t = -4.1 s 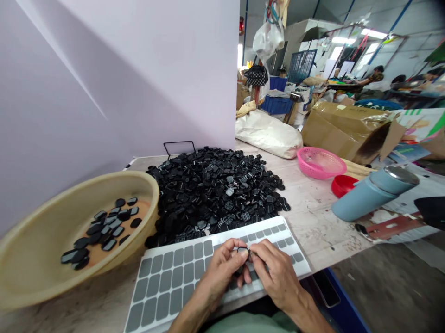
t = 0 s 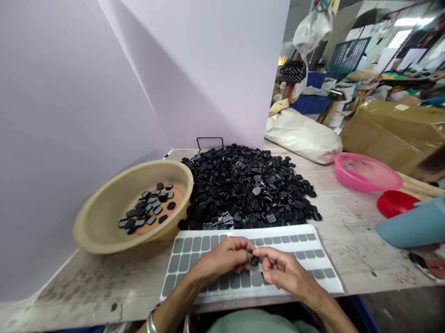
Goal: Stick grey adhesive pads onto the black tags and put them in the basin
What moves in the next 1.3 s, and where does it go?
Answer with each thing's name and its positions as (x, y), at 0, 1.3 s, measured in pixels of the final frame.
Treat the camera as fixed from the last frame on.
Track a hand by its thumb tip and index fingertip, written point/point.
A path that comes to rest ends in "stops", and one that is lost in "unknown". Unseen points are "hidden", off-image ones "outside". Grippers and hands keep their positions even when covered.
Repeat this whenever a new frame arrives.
black tag: (254, 260) (266, 249)
grey adhesive pad: (264, 276) (266, 247)
left hand: (254, 257)/(257, 258) (275, 260)/(269, 243)
right hand: (266, 277)/(252, 256) (283, 253)/(271, 247)

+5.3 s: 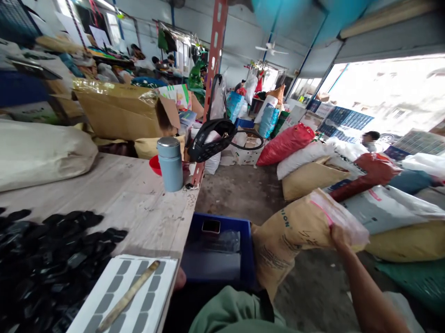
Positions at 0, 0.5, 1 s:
brown woven sack: (296, 236) (284, 239) (265, 244)

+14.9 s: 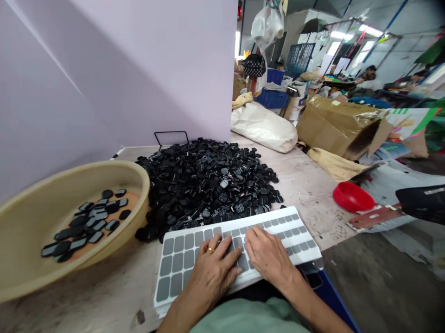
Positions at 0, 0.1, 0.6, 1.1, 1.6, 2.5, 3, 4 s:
grey adhesive pad: hidden hidden hidden (252, 238) (250, 239) (247, 255) (249, 242) (241, 242)
left hand: (238, 266)/(241, 249) (239, 266)/(242, 248) (237, 267)/(241, 248) (211, 212)/(208, 214) (208, 208)/(208, 213) (242, 234)/(243, 233) (248, 247)/(245, 233) (247, 251)/(245, 236)
right hand: (250, 239)/(249, 243) (249, 239)/(247, 243) (246, 237)/(247, 243) (261, 235)/(260, 242) (260, 236)/(254, 238) (252, 259)/(237, 237) (260, 247)/(251, 234) (256, 245)/(246, 241)

